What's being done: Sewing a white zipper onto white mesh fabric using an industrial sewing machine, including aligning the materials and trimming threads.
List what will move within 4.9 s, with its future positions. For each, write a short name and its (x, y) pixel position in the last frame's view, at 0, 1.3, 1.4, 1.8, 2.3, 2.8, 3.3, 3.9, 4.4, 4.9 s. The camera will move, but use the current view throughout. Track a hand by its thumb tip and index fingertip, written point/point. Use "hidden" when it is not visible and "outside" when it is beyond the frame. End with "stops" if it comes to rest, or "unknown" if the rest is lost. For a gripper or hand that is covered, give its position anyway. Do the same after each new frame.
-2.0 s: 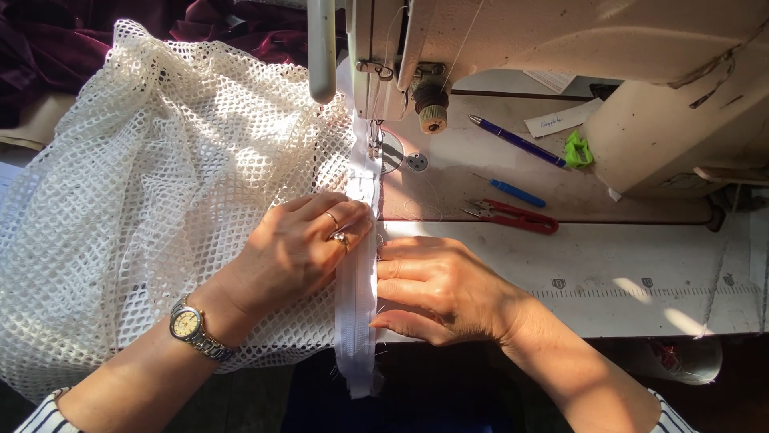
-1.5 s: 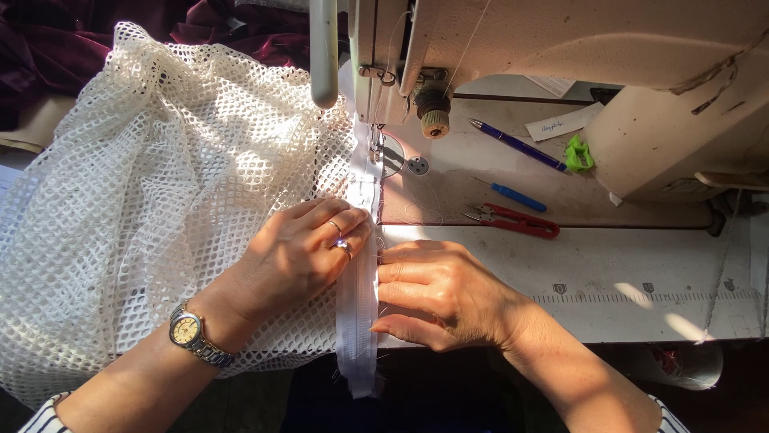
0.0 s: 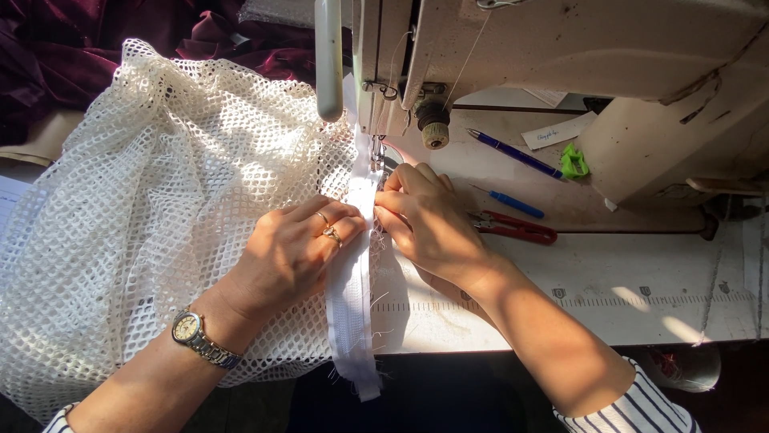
white zipper: (354, 250) (364, 259) (365, 261) (371, 254) (372, 246) (374, 246) (375, 245) (375, 247) (376, 241) (375, 238)
white mesh fabric: (180, 219) (177, 221) (177, 222) (181, 215) (186, 208) (190, 207) (192, 208) (193, 209) (195, 202) (199, 194)
left hand: (342, 225)/(360, 233) (353, 263)/(358, 253) (352, 265)/(359, 251) (357, 261)/(369, 250) (357, 250)/(363, 241) (359, 244)/(376, 231) (363, 258)/(375, 231) (362, 251)/(362, 217) (360, 249)/(372, 207) (365, 259)/(379, 191)
right hand: (383, 210)/(384, 221) (400, 211)/(391, 213) (394, 211)/(382, 206) (387, 216)/(375, 211) (387, 209)/(371, 200) (386, 211)/(374, 191) (388, 210)/(377, 187) (387, 212)/(379, 189) (390, 203)/(381, 190) (400, 185)/(383, 173)

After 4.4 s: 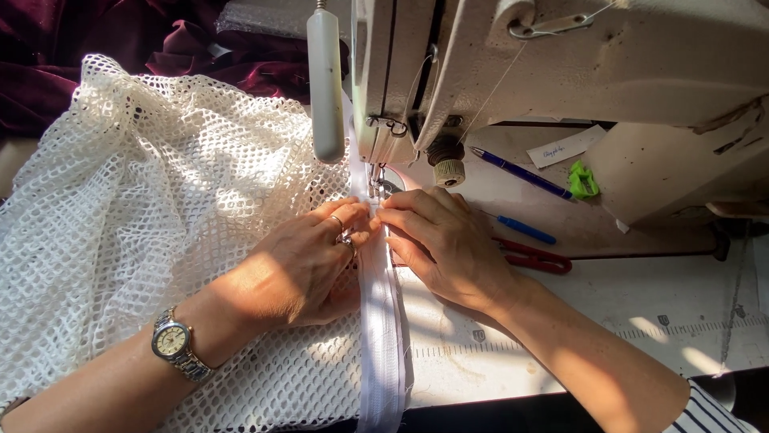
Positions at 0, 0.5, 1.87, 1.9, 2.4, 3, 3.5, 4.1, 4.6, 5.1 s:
left hand: (360, 286)/(371, 236) (366, 296)/(380, 222) (369, 302)/(378, 221) (368, 303)/(378, 221) (368, 298)/(379, 222) (370, 302)/(380, 220) (369, 300)/(380, 221) (369, 299)/(379, 218) (372, 296)/(375, 226) (372, 294)/(369, 240)
right hand: (392, 235)/(382, 220) (403, 214)/(384, 202) (402, 213)/(374, 204) (402, 213)/(374, 204) (401, 219)/(371, 204) (407, 207)/(391, 201) (402, 210)/(389, 206) (399, 224)/(377, 215) stops

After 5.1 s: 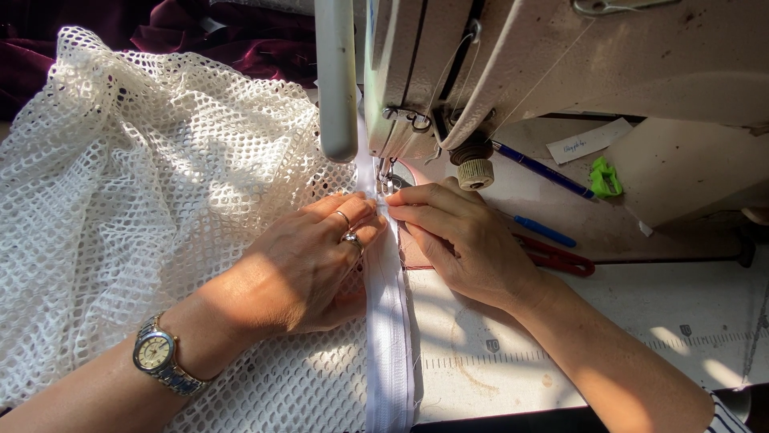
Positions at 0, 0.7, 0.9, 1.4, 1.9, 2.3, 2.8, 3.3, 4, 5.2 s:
left hand: (379, 300)/(377, 241) (377, 303)/(368, 246) (374, 301)/(378, 229) (375, 299)/(387, 220) (374, 298)/(388, 222) (378, 298)/(392, 221) (370, 297)/(384, 233) (372, 304)/(389, 224) (376, 302)/(389, 226) (368, 295)/(382, 225)

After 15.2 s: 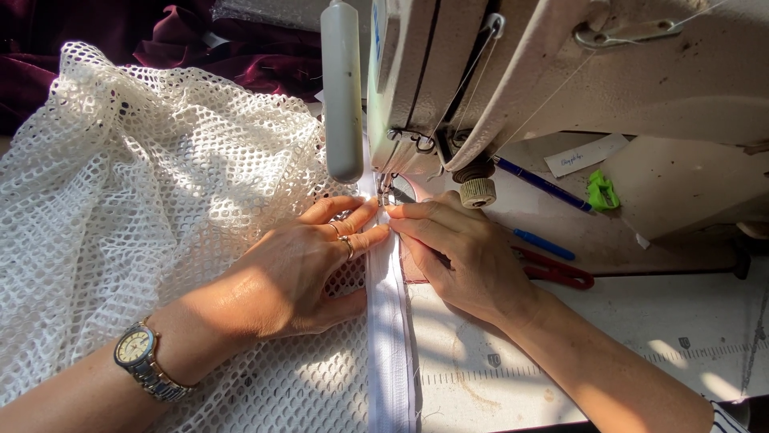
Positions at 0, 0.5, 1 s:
left hand: (360, 301)/(389, 231) (368, 303)/(387, 231) (362, 283)/(376, 258)
right hand: (411, 232)/(390, 226) (412, 230)/(399, 216) (418, 250)/(406, 244)

